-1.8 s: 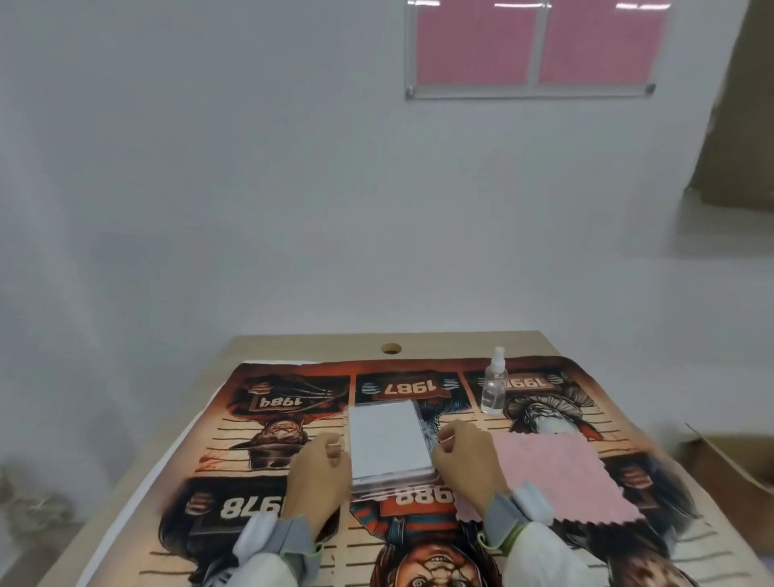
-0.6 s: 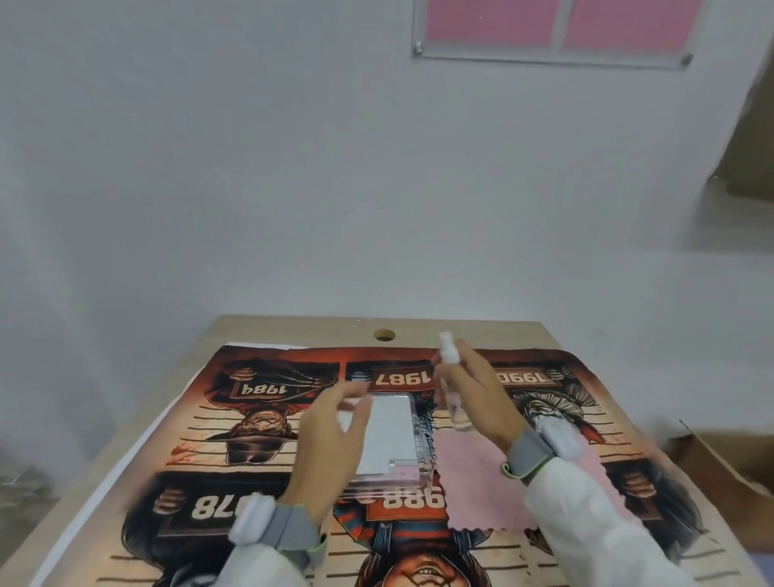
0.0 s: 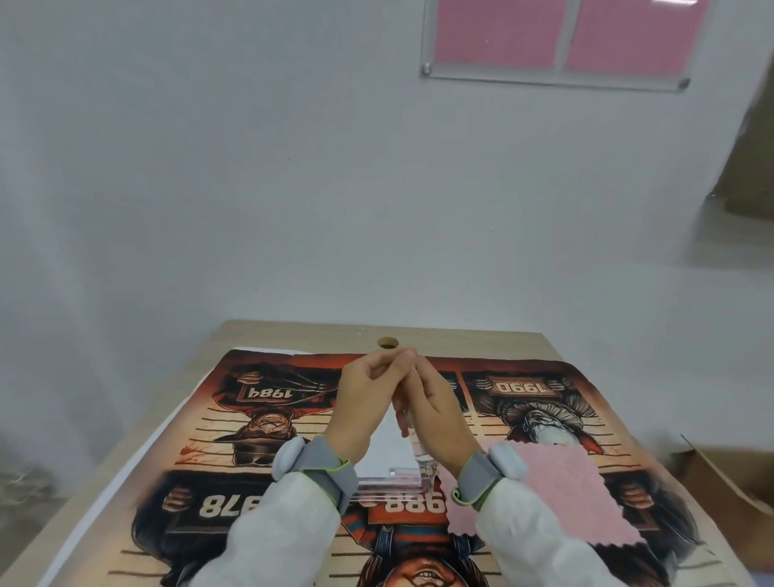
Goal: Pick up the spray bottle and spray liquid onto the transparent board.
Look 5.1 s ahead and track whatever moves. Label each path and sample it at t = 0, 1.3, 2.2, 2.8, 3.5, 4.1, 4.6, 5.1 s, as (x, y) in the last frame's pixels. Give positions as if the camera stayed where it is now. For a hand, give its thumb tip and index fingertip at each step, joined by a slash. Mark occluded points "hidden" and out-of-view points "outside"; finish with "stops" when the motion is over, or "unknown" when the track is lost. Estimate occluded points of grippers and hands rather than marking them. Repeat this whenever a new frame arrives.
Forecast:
small clear spray bottle: (408, 409) (444, 422) hidden hidden hidden hidden hidden (457, 459)
left hand: (408, 355)/(416, 353) (345, 443)/(334, 445) (330, 441)/(328, 450) (331, 442)/(330, 451) (330, 441)/(329, 449) (330, 441)/(330, 451) (334, 440)/(331, 453) (318, 420)/(313, 428)
right hand: (406, 362)/(387, 362) (440, 366)/(424, 398) (364, 376)/(392, 419) (362, 391)/(380, 418) (418, 384)/(432, 419) (372, 419)/(394, 456) (386, 424)/(415, 467) (405, 387)/(425, 445)

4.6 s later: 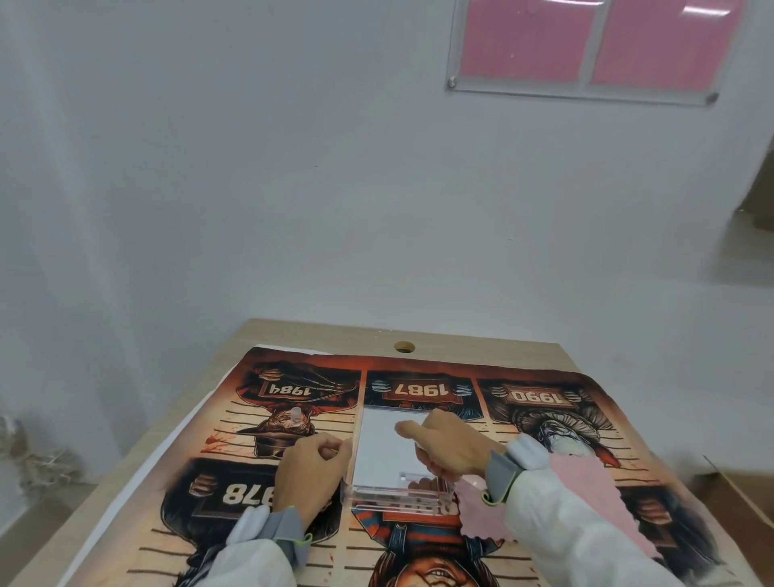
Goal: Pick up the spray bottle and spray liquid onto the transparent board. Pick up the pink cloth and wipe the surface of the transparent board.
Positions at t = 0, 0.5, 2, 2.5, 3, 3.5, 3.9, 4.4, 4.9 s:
small clear spray bottle: hidden (473, 461) (425, 420) (471, 356) (483, 371) stops
pink cloth with green back: (554, 501) (554, 501) (554, 501) (554, 501) (554, 501) (557, 531) outside (544, 532) (536, 511)
small clear bottle cap: (295, 415) (295, 415) hidden (472, 341) (481, 343) stops
left hand: (351, 438)/(348, 450) (336, 417)/(331, 426) (420, 388)/(413, 369) (413, 456)/(413, 446) (402, 452)/(407, 445) (406, 442)/(408, 439) (425, 413)/(410, 432) (412, 392)/(400, 378) (406, 385)/(400, 373)
right hand: (402, 425)/(430, 468) (422, 389)/(440, 447) (411, 366)/(391, 395) (466, 351)/(470, 351) (490, 377)/(486, 369) (512, 458)/(511, 451) (490, 389)/(492, 405) (472, 384)/(465, 362) (458, 382)/(459, 386)

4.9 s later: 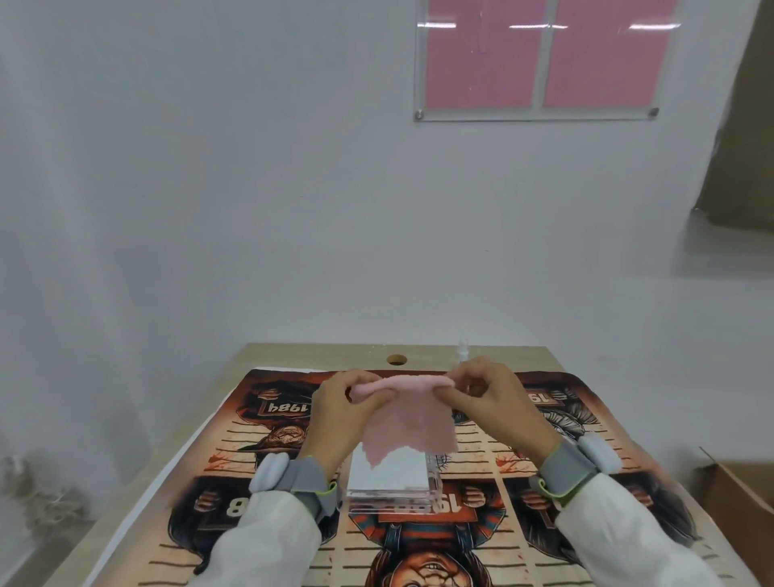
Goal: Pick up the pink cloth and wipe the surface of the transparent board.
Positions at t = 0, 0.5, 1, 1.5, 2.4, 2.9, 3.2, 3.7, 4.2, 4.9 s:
transparent board with mirror face: (393, 466) (393, 466) (391, 452) (401, 448) (405, 445) (405, 440) (387, 442) (392, 431) (377, 435) (391, 418)
pink cloth with green back: (408, 418) (449, 402) (448, 415) (414, 373) (447, 349) (413, 396) (426, 393) (452, 396) (450, 395) (446, 367)
left hand: (391, 390)/(385, 380) (357, 426)/(338, 447) (351, 433)/(352, 453) (355, 426)/(367, 453) (356, 428)/(368, 456) (356, 418)/(371, 443) (354, 424)/(368, 446) (356, 421)/(370, 445) (344, 439)/(363, 457) (389, 443)/(376, 435)
right hand: (437, 383)/(439, 387) (461, 404)/(455, 403) (461, 420)/(450, 429) (420, 403)/(414, 391) (459, 363)/(442, 352) (384, 415)/(372, 438) (428, 401)/(404, 405) (434, 430)/(426, 419) (445, 418)/(425, 416) (433, 386)/(422, 400)

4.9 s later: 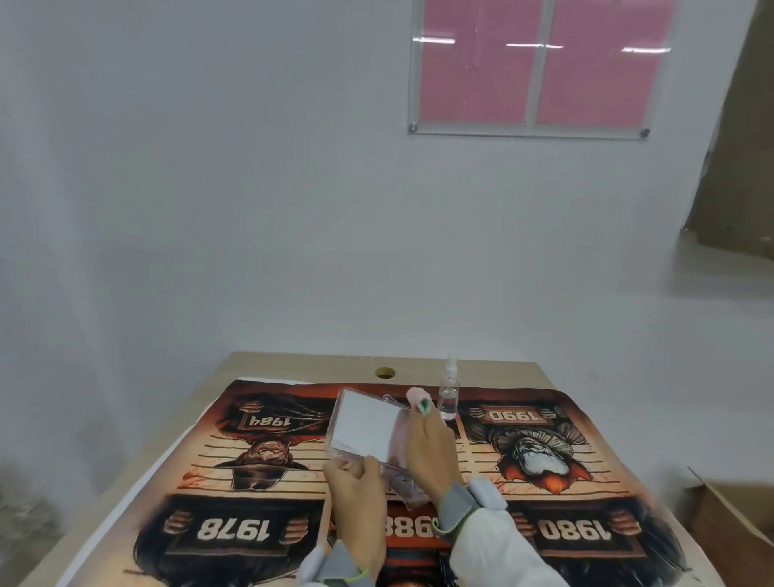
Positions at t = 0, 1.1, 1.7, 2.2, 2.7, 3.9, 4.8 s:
transparent board with mirror face: (375, 437) (375, 425) (367, 426) (390, 463) (389, 492) (384, 484) (384, 484)
pink cloth with green back: (418, 404) (435, 405) (369, 397) (440, 401) (432, 438) (489, 456) (497, 464)
left hand: (372, 462)/(359, 454) (368, 441)/(359, 419) (371, 442)/(379, 425) (351, 428)/(360, 425) (348, 454)/(357, 467) (461, 461)/(454, 441) (537, 527)/(497, 457)
right hand: (419, 404)/(407, 418) (427, 396)/(413, 417) (377, 391)/(354, 404) (474, 395)/(446, 389) (463, 429)/(437, 427) (520, 443)/(513, 447) (520, 458)/(528, 464)

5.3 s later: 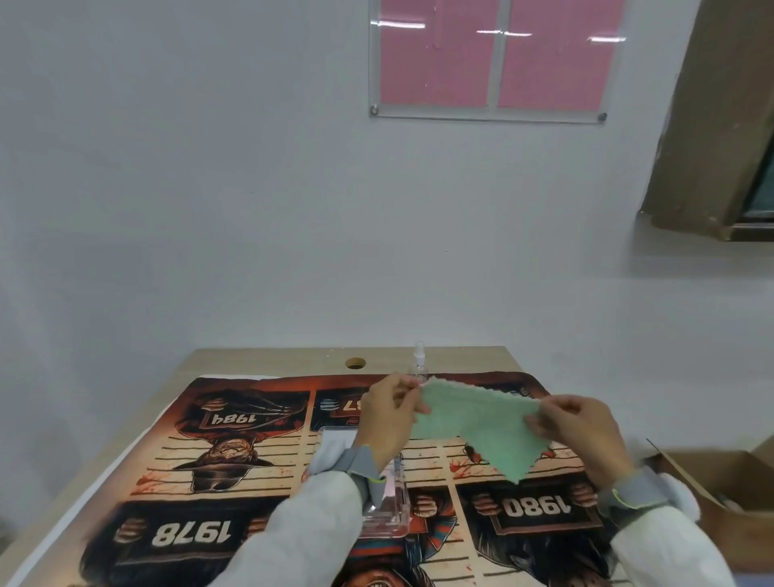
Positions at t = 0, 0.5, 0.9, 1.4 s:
pink cloth with green back: (484, 424) (478, 451) (478, 451) (485, 452)
left hand: (418, 391)/(422, 386) (427, 458)/(432, 447) (431, 463)/(429, 455) (306, 456)/(298, 469)
right hand: (540, 409)/(538, 407) (543, 460)/(544, 485) (550, 453)/(557, 445) (390, 456)/(394, 462)

